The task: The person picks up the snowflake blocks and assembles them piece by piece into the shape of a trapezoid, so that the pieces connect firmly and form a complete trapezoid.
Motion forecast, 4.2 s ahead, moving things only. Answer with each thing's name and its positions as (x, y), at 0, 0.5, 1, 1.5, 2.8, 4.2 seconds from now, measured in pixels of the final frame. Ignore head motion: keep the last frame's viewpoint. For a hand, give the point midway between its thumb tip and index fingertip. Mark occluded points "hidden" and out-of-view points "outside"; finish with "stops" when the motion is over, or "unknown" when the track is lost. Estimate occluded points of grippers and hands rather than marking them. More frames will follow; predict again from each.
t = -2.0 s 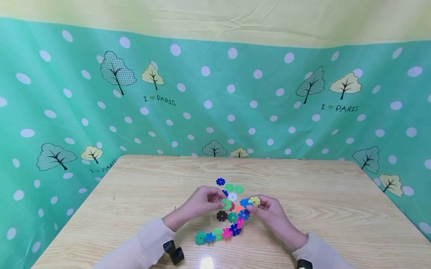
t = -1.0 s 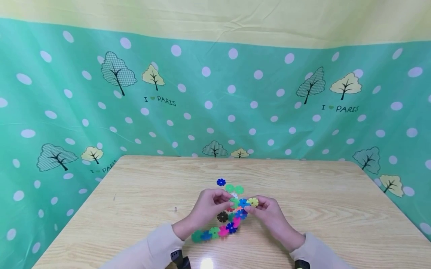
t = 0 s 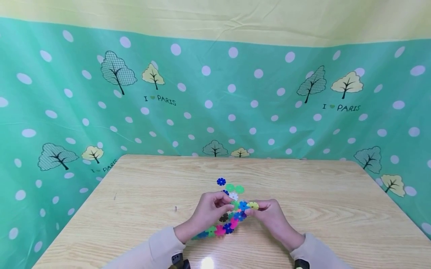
multicolored snowflake block chain: (234, 223) (234, 225) (237, 222) (240, 229) stops
light green snowflake block: (235, 205) (237, 207) (237, 204) (241, 210) (245, 212) (242, 209)
brown snowflake block: (224, 218) (224, 218) (224, 218) (224, 218) (222, 215) (221, 208)
left hand: (233, 208) (234, 209) (233, 208) (238, 210) (221, 215) (218, 209)

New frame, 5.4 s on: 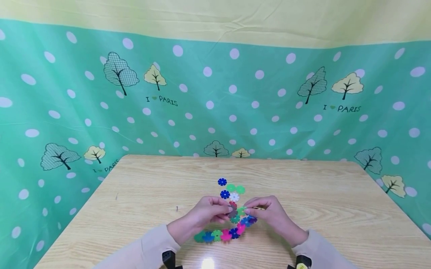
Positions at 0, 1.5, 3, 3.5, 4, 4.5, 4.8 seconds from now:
multicolored snowflake block chain: (240, 229) (244, 230) (248, 233) (252, 233) stops
light green snowflake block: (242, 211) (245, 213) (254, 213) stops
brown snowflake block: (232, 212) (236, 214) (244, 215) (249, 217) stops
left hand: (230, 211) (233, 217) (224, 211) (231, 219) (233, 220) (234, 222) (233, 226)
right hand: (243, 212) (244, 213) (246, 218) (250, 220) stops

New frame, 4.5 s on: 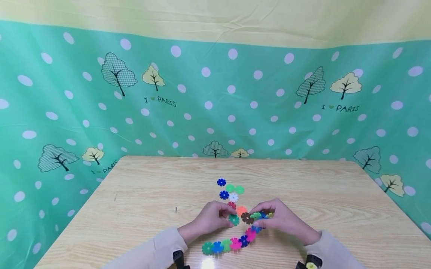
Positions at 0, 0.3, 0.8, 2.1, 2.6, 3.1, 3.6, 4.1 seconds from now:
light green snowflake block: (256, 216) (255, 216) (255, 216) (251, 209) stops
brown snowflake block: (247, 217) (246, 217) (246, 217) (243, 210) stops
dark green snowflake block: (234, 220) (232, 224) (226, 221) (232, 210) (233, 209) (232, 208) (232, 208) (235, 209)
left hand: (233, 222) (232, 226) (226, 223) (230, 209) (231, 207) (230, 207) (230, 210) (232, 212)
right hand: (249, 221) (249, 221) (248, 221) (246, 215) (245, 214) (242, 213) stops

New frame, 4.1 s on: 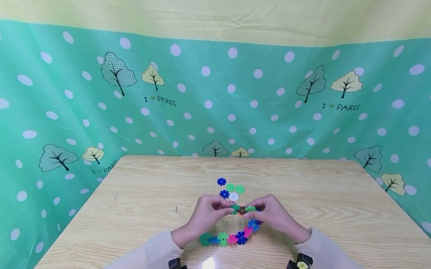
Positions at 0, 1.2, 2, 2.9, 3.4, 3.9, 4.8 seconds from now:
multicolored snowflake block chain: (247, 232) (250, 238) (251, 240) (252, 238) (252, 226) (252, 221) (248, 220)
light green snowflake block: (251, 208) (255, 220) (255, 223) (257, 220) hidden hidden hidden
brown snowflake block: (242, 210) (248, 216) hidden (250, 216) (253, 211) (252, 209) (247, 209)
dark green snowflake block: (235, 208) (239, 211) (239, 214) (241, 211) (244, 205) (242, 203) (238, 202)
left hand: (232, 211) (226, 201) (219, 195) (222, 196) (218, 196) (220, 196) (225, 199)
right hand: (241, 214) (240, 212) (241, 217) (243, 213) (246, 207) (245, 206) (240, 204)

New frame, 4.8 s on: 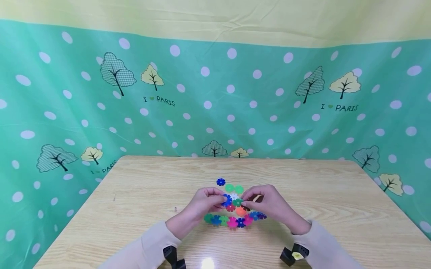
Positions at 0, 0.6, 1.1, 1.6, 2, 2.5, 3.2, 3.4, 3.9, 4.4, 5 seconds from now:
multicolored snowflake block chain: (248, 220) (246, 220) (246, 220) (246, 222) (249, 228) (251, 232) (256, 237) stops
brown snowflake block: (246, 209) (246, 211) (247, 212) (248, 213) (248, 214) (251, 216) (255, 218) (254, 219) (254, 218) stops
dark green snowflake block: (238, 203) (237, 204) (238, 205) (238, 207) (239, 210) (241, 212) (245, 217) (245, 217) (244, 216) stops
dark blue snowflake block: (227, 200) (229, 202) (230, 204) (230, 206) (231, 209) (233, 210) (237, 214) (237, 214) (235, 213) stops
left hand: (224, 199) (226, 201) (227, 203) (227, 205) (229, 211) (231, 212) (226, 205) (227, 206) (228, 208) (229, 209) (223, 206)
right hand: (239, 205) (237, 207) (238, 207) (237, 210) (238, 212) (238, 212) (242, 215) (242, 215) (240, 214) stops

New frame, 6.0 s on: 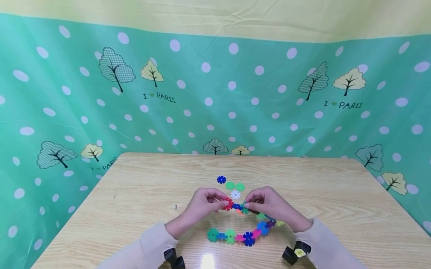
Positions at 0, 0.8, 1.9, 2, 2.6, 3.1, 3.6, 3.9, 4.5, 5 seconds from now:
multicolored snowflake block chain: (256, 234) (255, 237) (254, 239) (254, 239) (256, 244) (256, 244) (256, 243) stops
light green snowflake block: (261, 217) (260, 219) (263, 222) (264, 223) (266, 227) (270, 230) (272, 233) (272, 233) (272, 231) (269, 227)
brown snowflake block: (254, 212) hidden (256, 219) (256, 218) (258, 222) (263, 223) (266, 224) (267, 224) (266, 222) (262, 220)
dark green snowflake block: (244, 210) (244, 211) (247, 216) (248, 216) (250, 218) (256, 215) (260, 216) (261, 216) (260, 214) (255, 213)
dark blue snowflake block: (238, 206) (237, 206) (240, 208) (241, 208) (242, 211) (250, 209) (255, 209) (255, 207) (255, 207) (250, 205)
red snowflake block: (228, 204) (229, 203) (232, 205) (233, 206) (235, 207) (242, 204) (249, 201) (249, 201) (249, 199) (244, 199)
orange snowflake block: (240, 211) (240, 211) (240, 211) (240, 211) (240, 211) (240, 211) (240, 211) (241, 210) (235, 211) (230, 210)
left hand: (226, 203) (226, 203) (231, 205) (231, 205) (232, 205) (232, 205) (239, 208) (241, 210) (238, 211) (230, 207)
right hand: (242, 208) (236, 209) (237, 211) (237, 210) (236, 209) (244, 207) (251, 205) (252, 204) (252, 203) (246, 202)

